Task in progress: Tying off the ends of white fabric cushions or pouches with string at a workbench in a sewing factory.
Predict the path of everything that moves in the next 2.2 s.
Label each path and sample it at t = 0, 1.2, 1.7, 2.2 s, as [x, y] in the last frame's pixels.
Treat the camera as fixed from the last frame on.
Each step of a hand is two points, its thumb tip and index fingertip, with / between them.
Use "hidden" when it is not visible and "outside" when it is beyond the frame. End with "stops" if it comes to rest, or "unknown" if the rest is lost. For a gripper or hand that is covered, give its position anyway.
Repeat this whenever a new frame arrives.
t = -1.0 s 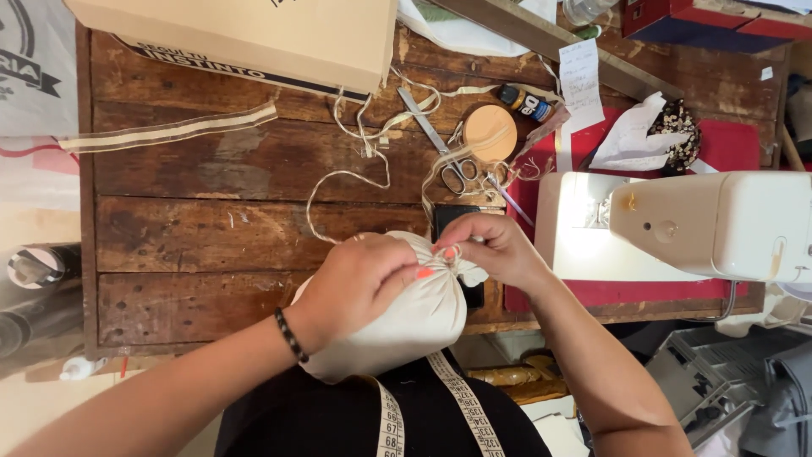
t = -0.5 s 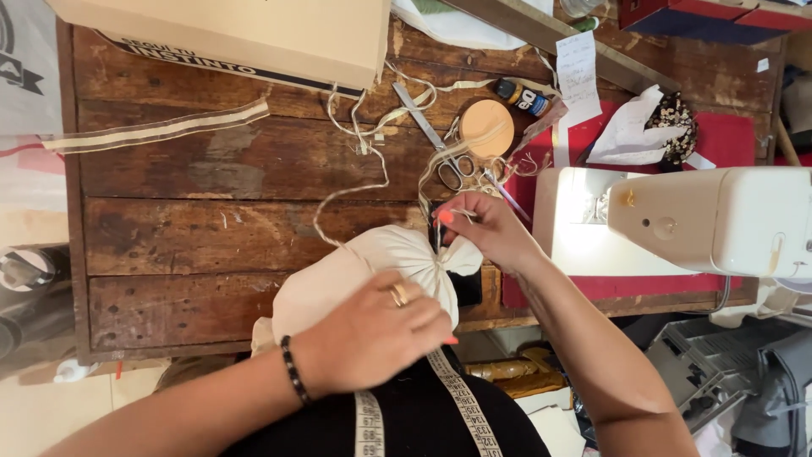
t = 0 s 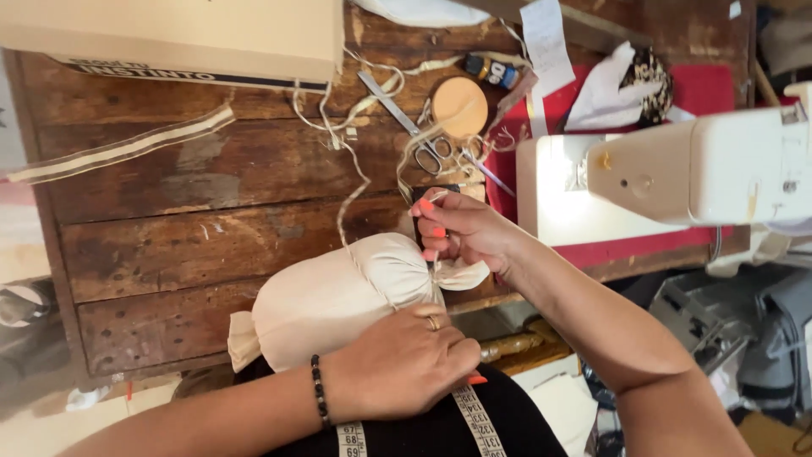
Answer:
white stuffed fabric cushion: [345, 300] [297, 282] [240, 283] [239, 276]
cream tying string: [433, 272] [299, 372] [248, 418] [214, 387]
left hand: [481, 362]/[448, 362] [267, 378]/[264, 373] [280, 406]/[281, 399] [236, 389]/[253, 377]
right hand: [424, 205]/[419, 213] [358, 384]/[340, 385] [230, 431]/[228, 421] [234, 399]/[225, 383]

